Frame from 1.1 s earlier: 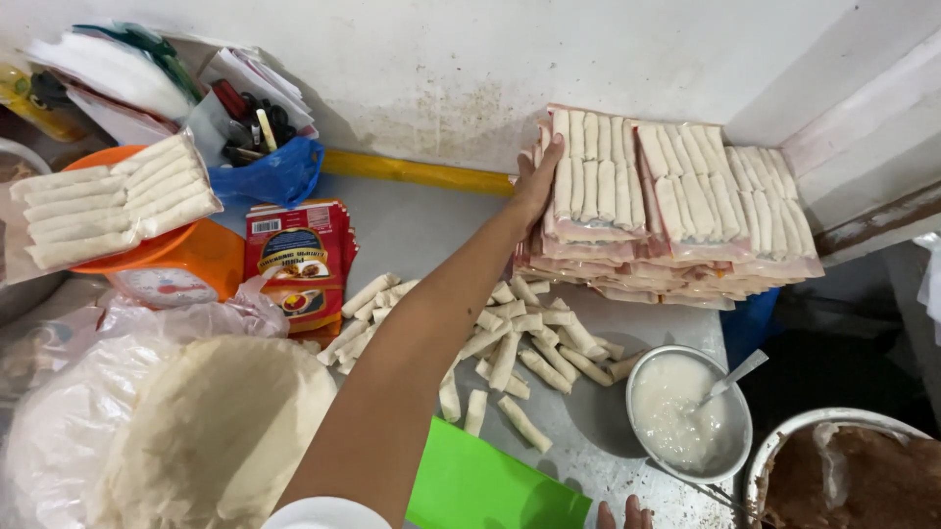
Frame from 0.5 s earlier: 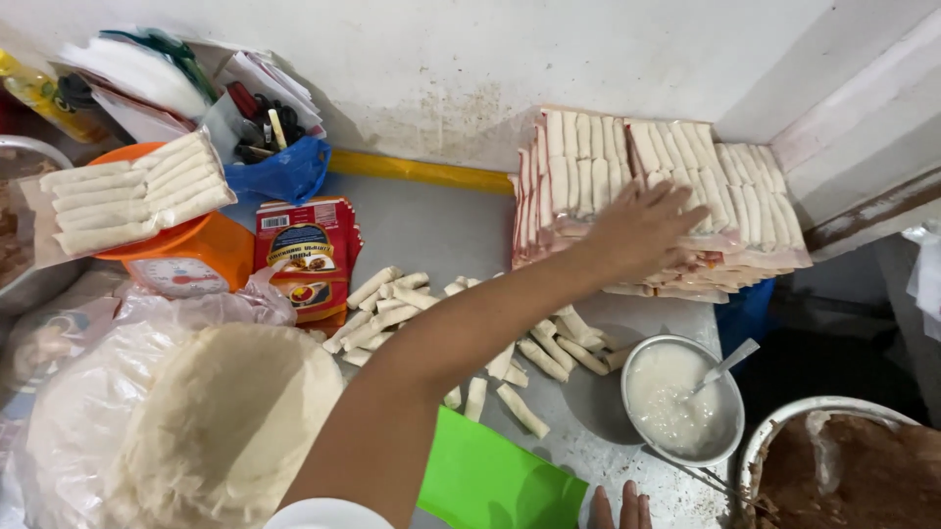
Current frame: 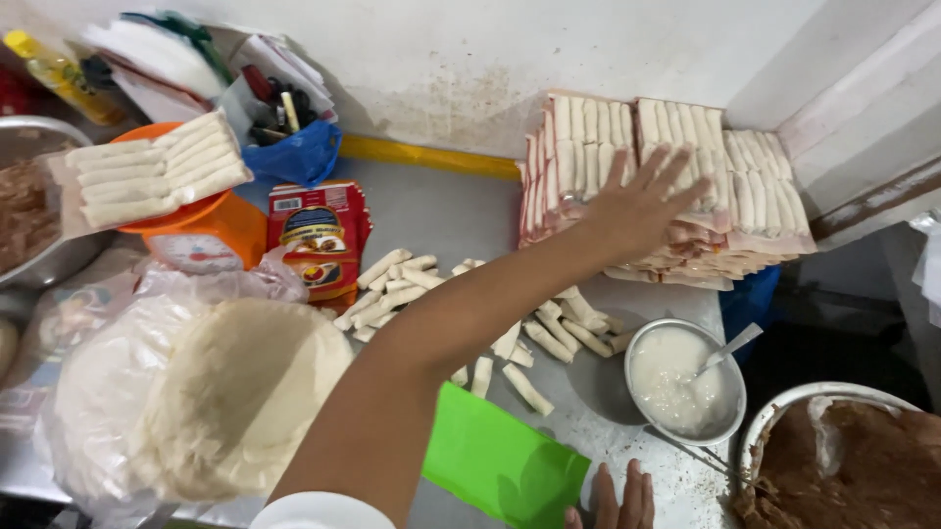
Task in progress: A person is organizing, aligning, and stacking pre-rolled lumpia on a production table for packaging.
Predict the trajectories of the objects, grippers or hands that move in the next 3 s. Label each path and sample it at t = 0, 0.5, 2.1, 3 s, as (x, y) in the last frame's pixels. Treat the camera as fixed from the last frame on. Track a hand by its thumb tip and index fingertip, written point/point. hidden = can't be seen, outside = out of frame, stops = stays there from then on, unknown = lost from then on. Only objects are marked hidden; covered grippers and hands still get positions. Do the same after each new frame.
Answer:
clear plastic pack of lumpia: (154, 173) (154, 173) (169, 129) outside
left hand: (680, 236)/(712, 176) (46, 126)/(22, 101) (71, 111)/(80, 116) outside
right hand: (573, 510)/(603, 470) (542, 523)/(555, 486) outside outside/(536, 469)

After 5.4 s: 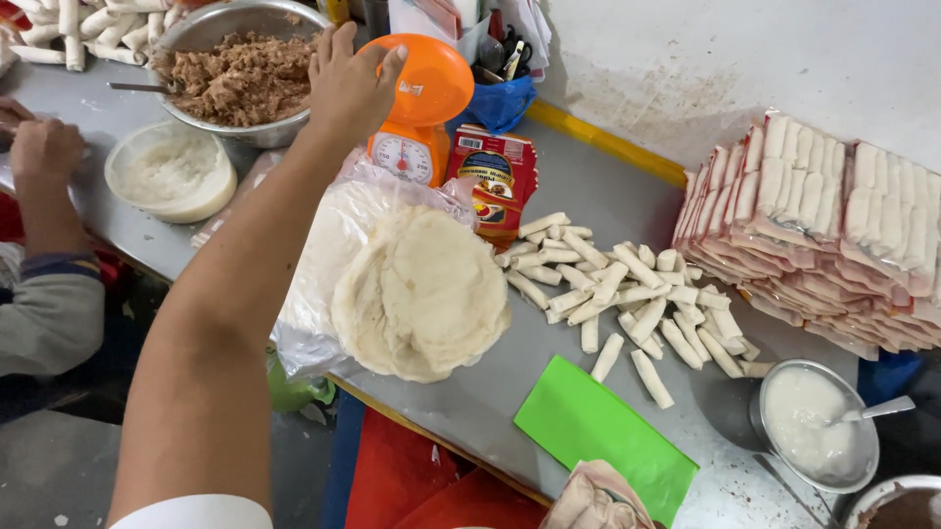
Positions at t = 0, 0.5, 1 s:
clear plastic pack of lumpia: hidden (608, 515) (592, 363)
left hand: (396, 53)/(391, 58) (618, 525)/(615, 487) (558, 303)/(560, 319)

